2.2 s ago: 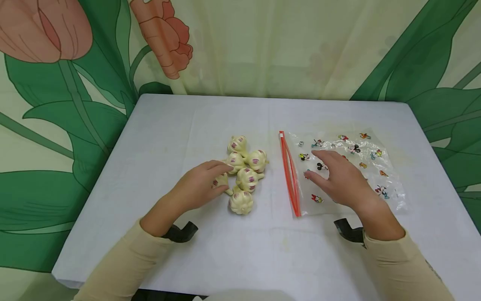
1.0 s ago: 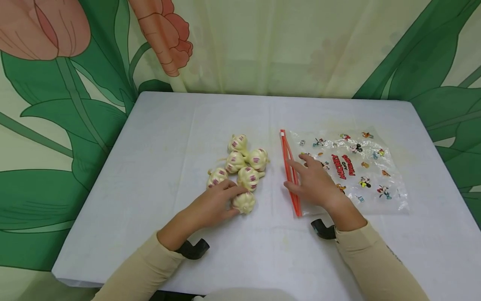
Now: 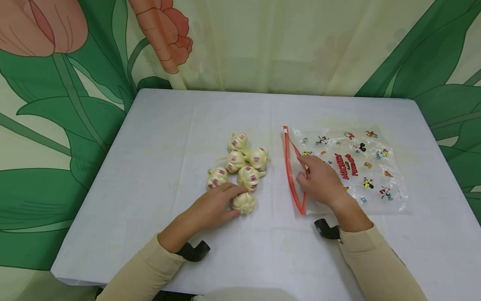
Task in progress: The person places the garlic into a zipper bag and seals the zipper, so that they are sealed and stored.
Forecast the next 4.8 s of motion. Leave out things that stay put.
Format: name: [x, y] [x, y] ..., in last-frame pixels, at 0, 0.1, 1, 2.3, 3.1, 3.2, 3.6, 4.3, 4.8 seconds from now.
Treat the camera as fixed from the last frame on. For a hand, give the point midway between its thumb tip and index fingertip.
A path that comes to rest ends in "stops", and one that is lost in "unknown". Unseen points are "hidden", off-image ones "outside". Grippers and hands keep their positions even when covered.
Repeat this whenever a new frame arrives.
clear cartoon-print bag with red zipper: [346, 170] [346, 169] [346, 168] [339, 172] [339, 164] stops
white garlic bulb with purple marks: [243, 202] [243, 202] [267, 193] [288, 167] [290, 170] [291, 170] [297, 168] hidden hidden
left hand: [246, 203] [246, 203] [270, 194] [292, 165] [291, 168] [293, 168] [297, 166] [281, 163] [260, 175]
right hand: [302, 165] [304, 165] [311, 164] [308, 170] [323, 159] [321, 159] [314, 158] stops

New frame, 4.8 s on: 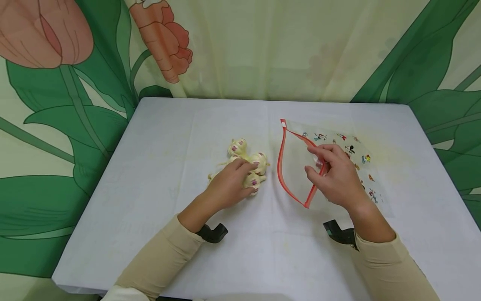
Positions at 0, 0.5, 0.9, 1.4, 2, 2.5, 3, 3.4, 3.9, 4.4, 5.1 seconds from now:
white garlic bulb with purple marks: [253, 181] [252, 188] [252, 193] [253, 197] [257, 187] [273, 173] [282, 173] [282, 175] [284, 176] hidden hidden
left hand: [258, 179] [254, 186] [254, 191] [257, 196] [263, 188] [278, 171] [286, 171] [287, 172] [289, 174] [287, 173] [268, 169]

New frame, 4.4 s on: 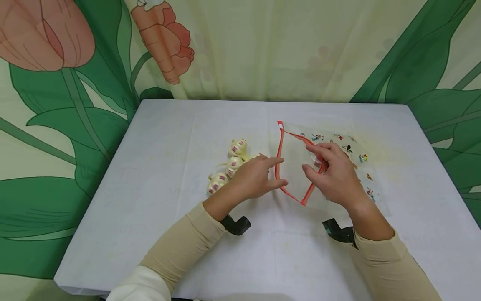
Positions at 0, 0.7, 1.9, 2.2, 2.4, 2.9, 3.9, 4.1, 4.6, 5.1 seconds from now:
white garlic bulb with purple marks: [234, 166] hidden [240, 167] [240, 168] [242, 171] [248, 183] [253, 170] [254, 173] [259, 167] [272, 166]
left hand: [288, 173] [269, 168] [243, 164] [242, 165] [243, 169] [250, 185] [263, 169] [264, 169] [262, 166] [274, 165]

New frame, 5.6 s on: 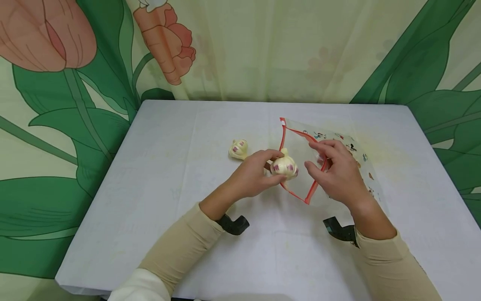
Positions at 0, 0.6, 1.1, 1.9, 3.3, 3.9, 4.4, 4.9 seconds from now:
white garlic bulb with purple marks: [284, 167] [286, 171] [285, 173] [311, 173] stops
left hand: [288, 168] [290, 171] [289, 171] [289, 170] [262, 176] [236, 185] [222, 200] [222, 205]

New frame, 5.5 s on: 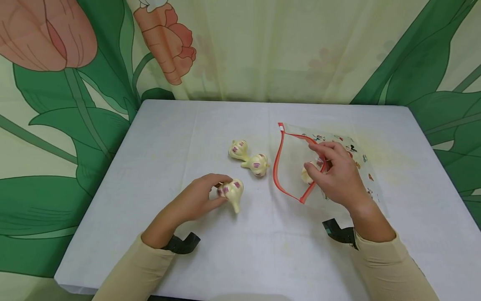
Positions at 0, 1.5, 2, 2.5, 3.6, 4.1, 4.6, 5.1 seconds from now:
white garlic bulb with purple marks: [231, 190] [285, 172] [287, 172] [290, 174] [290, 183] [294, 180] [300, 179] [304, 178]
left hand: [231, 191] [288, 172] [291, 174] [295, 171] [290, 183] [293, 180] [298, 178] [302, 179]

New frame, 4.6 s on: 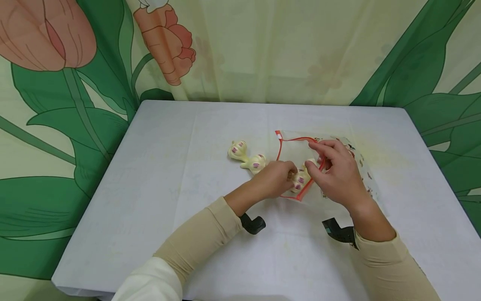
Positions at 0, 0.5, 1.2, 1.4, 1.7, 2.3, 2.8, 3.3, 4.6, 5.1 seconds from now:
white garlic bulb with purple marks: [257, 164] [257, 164] [257, 164] [257, 164] [257, 164] [258, 165] [259, 170] [256, 174] [264, 169] [279, 169]
left hand: [297, 179] [302, 179] [297, 177] [288, 175] [272, 169] [263, 167] [260, 169] [259, 173] [264, 169] [280, 170]

